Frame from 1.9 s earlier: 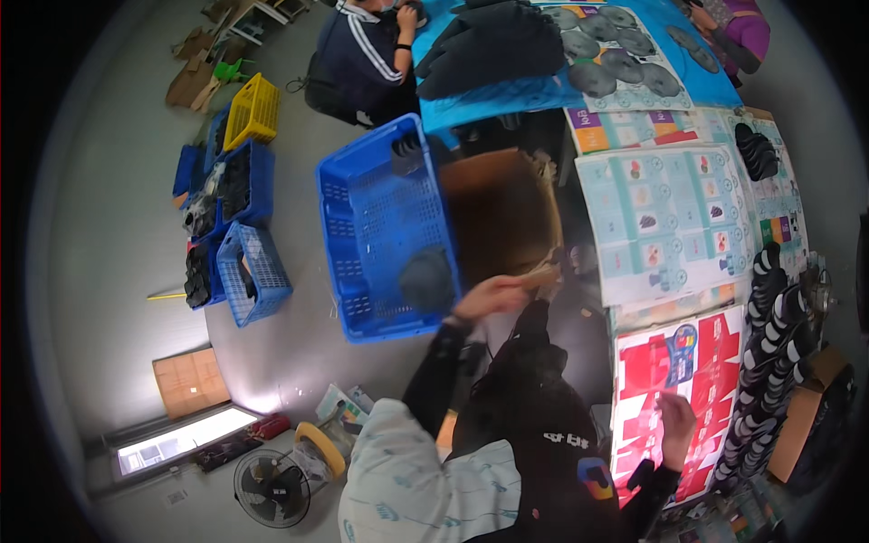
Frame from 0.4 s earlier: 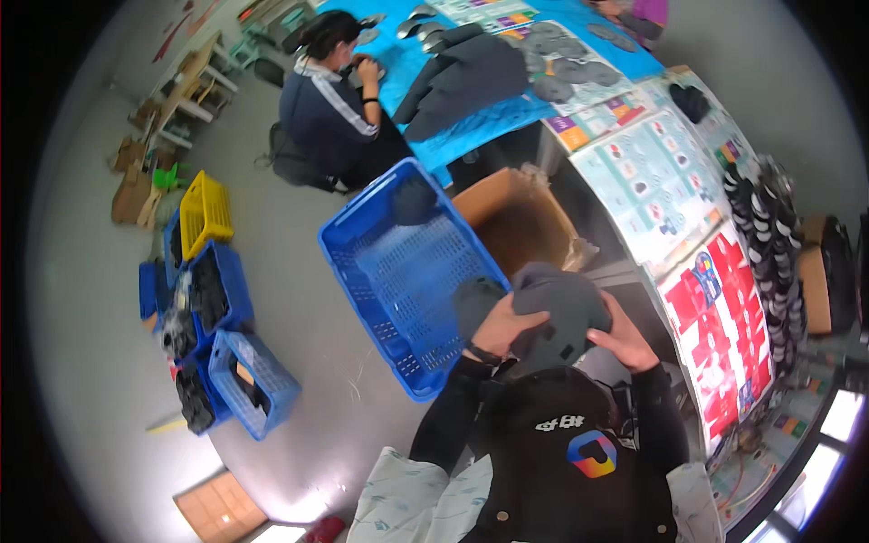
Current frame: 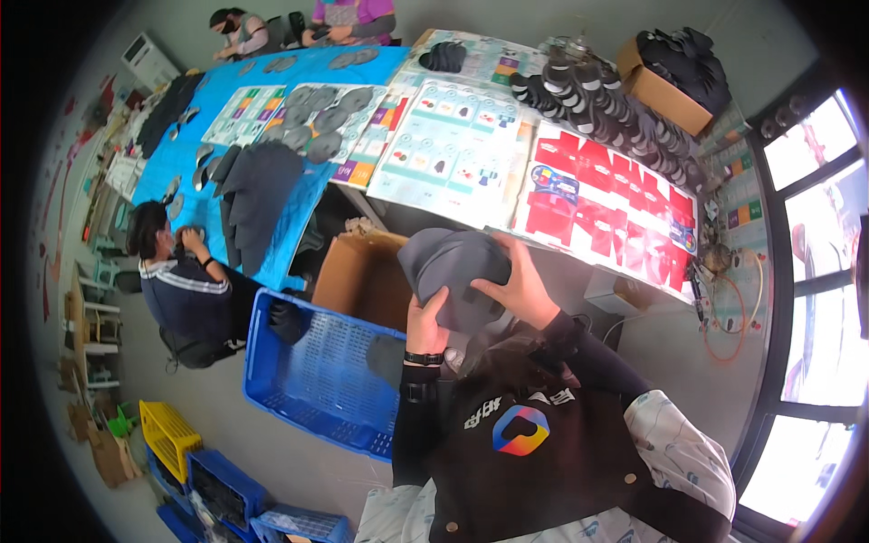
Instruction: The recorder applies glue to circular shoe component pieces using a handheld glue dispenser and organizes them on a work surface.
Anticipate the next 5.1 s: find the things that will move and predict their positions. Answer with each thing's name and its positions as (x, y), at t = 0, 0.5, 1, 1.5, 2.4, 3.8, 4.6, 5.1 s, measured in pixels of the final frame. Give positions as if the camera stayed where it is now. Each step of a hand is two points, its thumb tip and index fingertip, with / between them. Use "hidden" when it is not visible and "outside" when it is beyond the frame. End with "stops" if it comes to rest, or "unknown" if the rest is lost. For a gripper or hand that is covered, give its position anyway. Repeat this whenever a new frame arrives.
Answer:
stack of gray fabric discs: (456, 278) (473, 258) (506, 230) (511, 201) (487, 232) (442, 286) (494, 242) (513, 224)
gray fabric disc: hidden hidden hidden hidden (532, 185) (520, 226) (543, 204) (543, 204)
left hand: (445, 289)/(441, 273) (483, 256)/(472, 244) (521, 213)/(507, 207) (515, 184)/(504, 177) (499, 208)/(488, 199) (453, 260)/(451, 258) (336, 314)/(330, 331) (235, 347)/(207, 361)
right hand: (479, 277)/(496, 236) (518, 248)/(524, 241) (554, 200)/(552, 190) (557, 173)/(553, 157) (562, 164)/(559, 168) (545, 203)/(541, 198) (508, 232)/(491, 215) (524, 223)/(514, 197)

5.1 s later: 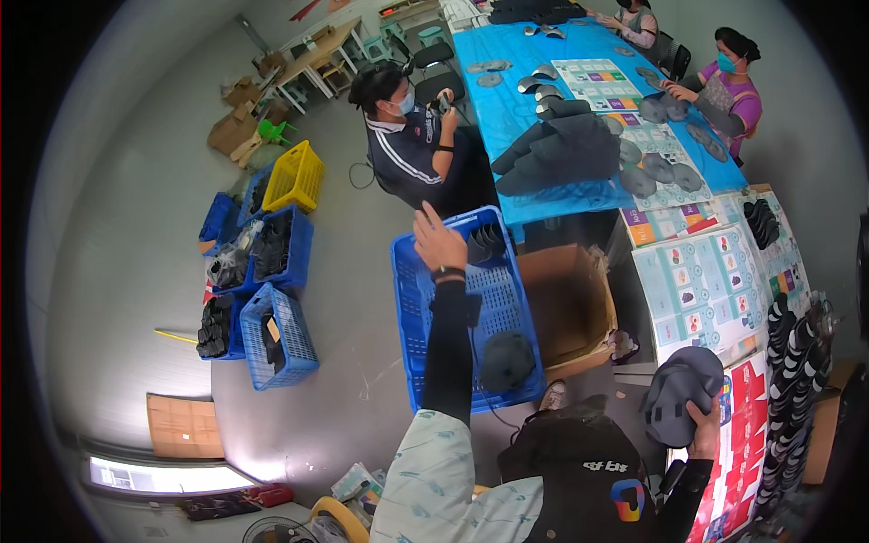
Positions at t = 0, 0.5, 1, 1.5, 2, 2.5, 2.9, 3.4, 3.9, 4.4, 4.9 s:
stack of gray fabric discs: (683, 395) (681, 400) (680, 416) (679, 446) (674, 438) (624, 444) (619, 425) (652, 426) (642, 416) (622, 412) (645, 433)
left hand: (450, 220)/(423, 202) (501, 277)/(485, 272) (625, 408)/(632, 403) (599, 425)/(605, 419) (501, 385)/(535, 392) (583, 452)/(601, 425) (607, 422)/(614, 409) (643, 422)/(648, 408) (630, 412)/(632, 399) (606, 417)/(611, 403) (625, 422)/(622, 409)
right hand: (690, 405)/(705, 382) (688, 402)/(703, 380) (688, 426)/(704, 402) (683, 457)/(697, 434) (682, 447)/(696, 428) (633, 451)/(656, 422) (648, 433)/(668, 419) (682, 428)/(687, 427) (693, 459)/(670, 470) (673, 495)/(689, 492) (677, 447)/(700, 427)

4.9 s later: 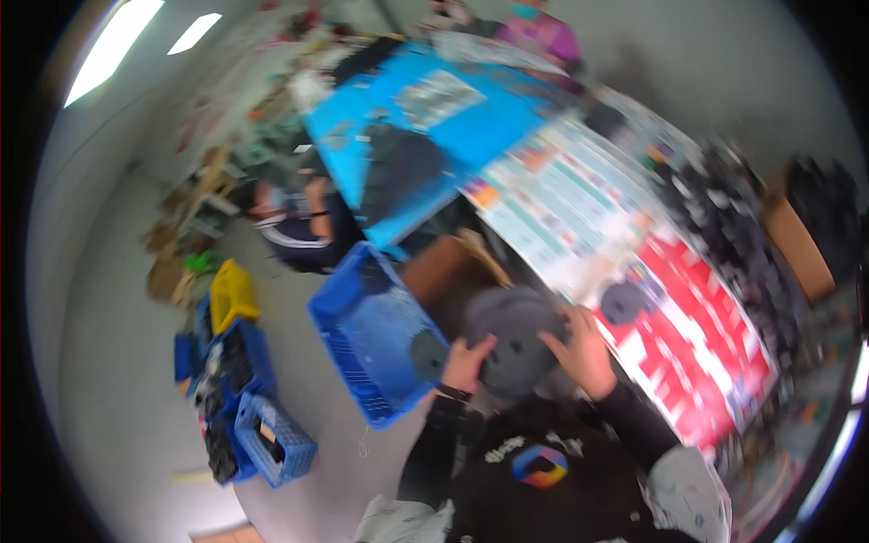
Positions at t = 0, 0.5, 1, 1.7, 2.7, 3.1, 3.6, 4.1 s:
stack of gray fabric discs: (515, 339) (504, 335) (518, 338) (583, 333) (597, 365) (596, 369) (634, 395) (615, 362)
gray fabric disc: hidden (630, 336) (644, 342) stops
gray fabric disc: hidden hidden hidden hidden hidden hidden (659, 380) (699, 418)
left hand: (493, 339)/(493, 332) (490, 333)/(491, 324) (505, 332)/(506, 327) (568, 321)/(570, 318) (593, 355)/(593, 351) (591, 359)/(592, 352) (645, 376)/(644, 372) (618, 347)/(621, 342)
right hand: (550, 336)/(562, 307) (647, 346)/(644, 340) (661, 349)/(659, 345) (613, 348)/(617, 336) (690, 395)/(690, 391) (682, 381)/(680, 378) (671, 380)/(677, 372) (707, 424)/(706, 420)

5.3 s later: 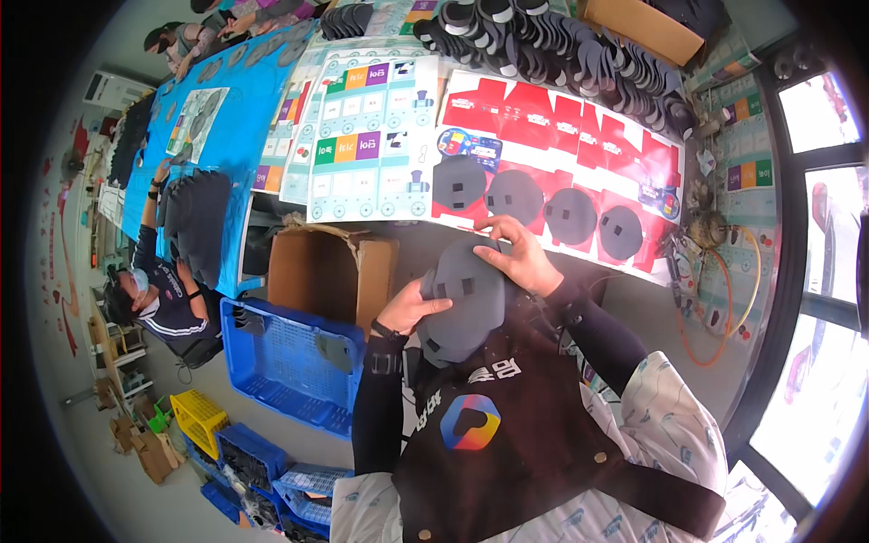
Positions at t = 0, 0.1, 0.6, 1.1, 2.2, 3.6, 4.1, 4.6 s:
stack of gray fabric discs: (462, 301) (445, 302) (376, 295) (372, 292) (439, 209) (428, 218) (479, 216) (468, 207)
gray fabric disc: (470, 278) (454, 278) (480, 149) (466, 123) stops
gray fabric disc: hidden hidden hidden hidden hidden hidden (518, 170) (576, 158)
left hand: (450, 300)/(458, 280) (437, 303)/(444, 281) (363, 294)/(363, 282) (356, 292)/(358, 283) (422, 203)/(424, 202) (415, 211)/(419, 208) (474, 203)/(475, 198) (462, 200)/(463, 194)
right hand: (478, 254)/(488, 246) (468, 261)/(482, 253) (497, 144)/(504, 144) (484, 120)/(484, 122) (442, 184)/(441, 173) (538, 130)/(550, 131) (536, 163)/(540, 163) (591, 159)/(592, 160)

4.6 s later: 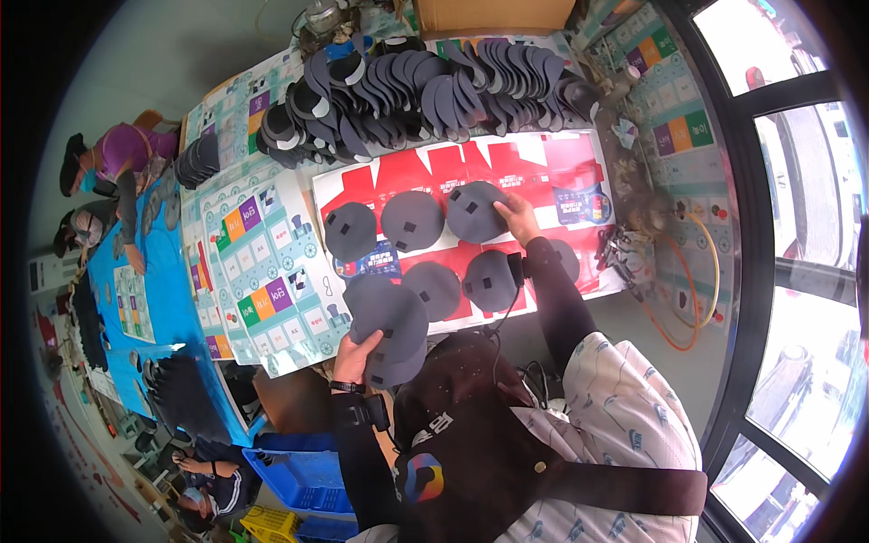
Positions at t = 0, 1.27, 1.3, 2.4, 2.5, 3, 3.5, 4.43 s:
stack of gray fabric discs: (388, 334) (337, 356) (337, 355) (304, 357) (293, 363) (296, 415) (359, 483) hidden
train-print cardboard sheet: (134, 303) hidden hidden (271, 270) (268, 274) (257, 265) stops
left hand: (379, 333)/(378, 320) (325, 348)/(328, 338) (325, 351)/(327, 341) (290, 365)/(297, 352) (281, 370)/(287, 358) (288, 424)/(293, 416) (359, 492)/(356, 490) (352, 342)/(342, 328)
right hand: (495, 201)/(497, 201) (557, 196)/(564, 194) (558, 195)/(568, 193) (342, 302)/(361, 288) (336, 307)/(354, 300) (330, 306)/(332, 286) (324, 340)/(322, 334) (465, 337)/(466, 337)

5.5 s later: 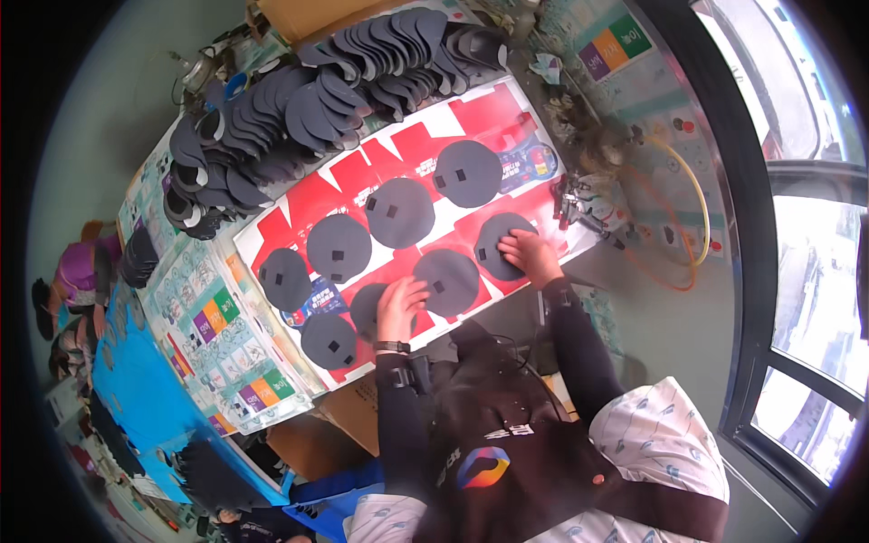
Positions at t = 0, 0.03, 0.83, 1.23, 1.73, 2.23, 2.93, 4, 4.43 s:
glue spray gun with hose: (576, 204) (576, 204) (576, 204) (576, 204) (576, 204) (573, 206) (562, 252) (538, 261) (551, 254)
left hand: (405, 280)/(420, 274) (417, 273)/(432, 267) (319, 244)/(333, 230) (272, 280)/(284, 262) (314, 263)/(321, 248) (364, 420)/(365, 407) (394, 456)/(392, 446) (399, 445)/(399, 438) (400, 442)/(399, 433)
right hand: (520, 235)/(506, 233) (530, 231)/(517, 229) (402, 197)/(383, 202) (451, 235)/(443, 230) (582, 258)/(585, 248) (577, 213)/(575, 195) (564, 259)/(554, 246) (545, 256)/(534, 251) (558, 250)/(549, 245)

